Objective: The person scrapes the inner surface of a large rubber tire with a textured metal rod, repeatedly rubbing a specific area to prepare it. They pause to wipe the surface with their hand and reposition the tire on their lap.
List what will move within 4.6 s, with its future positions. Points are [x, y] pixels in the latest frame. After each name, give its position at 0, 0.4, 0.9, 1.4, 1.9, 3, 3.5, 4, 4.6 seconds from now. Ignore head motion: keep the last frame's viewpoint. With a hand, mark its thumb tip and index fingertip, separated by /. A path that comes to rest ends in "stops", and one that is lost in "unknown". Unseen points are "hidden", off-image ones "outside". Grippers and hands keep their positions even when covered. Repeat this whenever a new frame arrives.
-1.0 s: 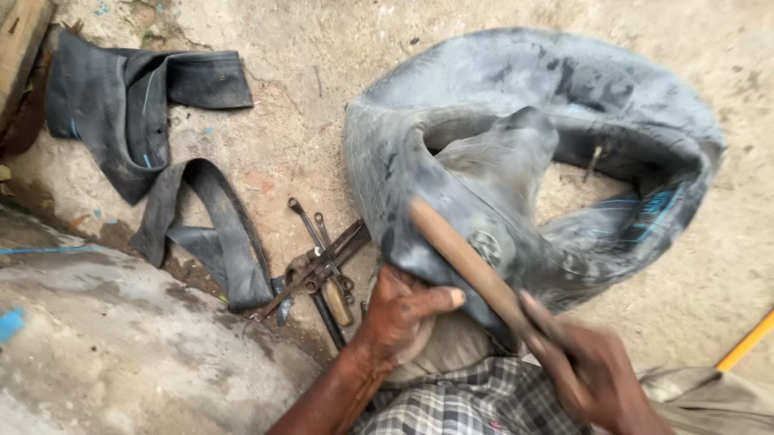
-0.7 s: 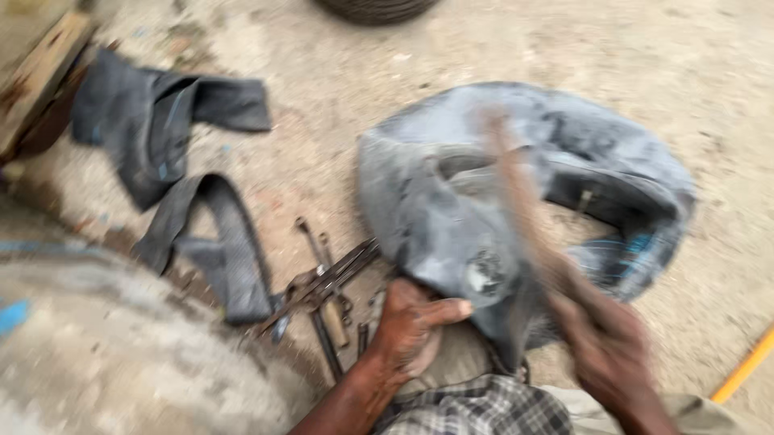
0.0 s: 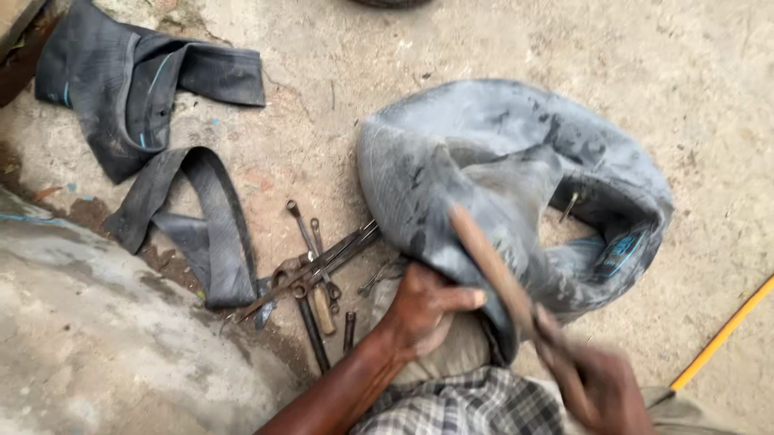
large gray rubber inner tube: [508, 203] [506, 202] [507, 205] [509, 207] [508, 205] [512, 205] [510, 202] [519, 208] [524, 210]
rusty textured metal rasp: [520, 309] [539, 308] [562, 305] [564, 304] [561, 303] [529, 308] [527, 307] [604, 265] [528, 282]
left hand: [478, 299]/[480, 263] [479, 292]/[477, 260] [476, 291]/[475, 259] [480, 291]/[480, 255] [480, 285]/[457, 258] [478, 286]/[474, 257] [477, 282]/[469, 257] [426, 285]/[434, 265] [440, 275]/[439, 250]
right hand: [537, 338]/[531, 302] [560, 334]/[557, 298] [572, 323]/[569, 285] [568, 320]/[569, 272] [569, 325]/[565, 290] [547, 323]/[542, 284] [543, 326]/[538, 282] [582, 307]/[591, 276] [537, 311]/[542, 278]

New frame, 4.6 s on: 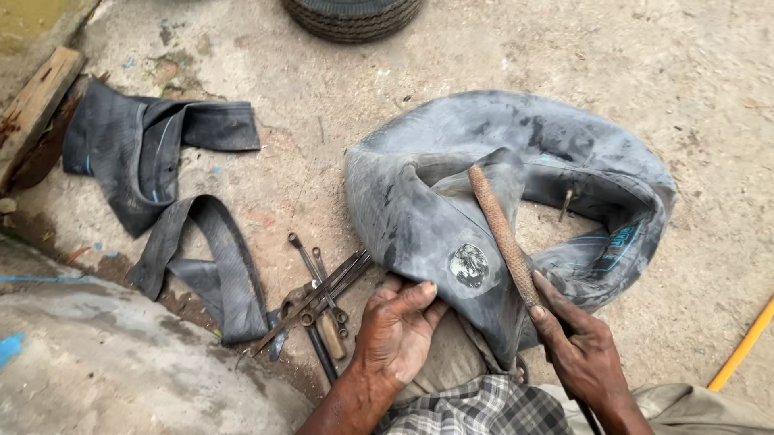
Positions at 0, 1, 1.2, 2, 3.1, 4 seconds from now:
large gray rubber inner tube: [502, 215] [486, 212] [474, 210] [489, 214] [479, 212] [492, 217]
rusty textured metal rasp: [525, 285] [527, 235] [526, 322] [523, 227] [542, 303] [541, 220]
left hand: [427, 288]/[427, 264] [458, 300]/[453, 261] [463, 297]/[459, 260] [462, 296]/[456, 258] [467, 291]/[462, 264] [463, 287]/[456, 250]
right hand: [537, 314]/[540, 280] [537, 291]/[534, 255] [549, 337]/[543, 294] [532, 285]/[527, 250] [559, 319]/[553, 275] [543, 264]/[539, 226]

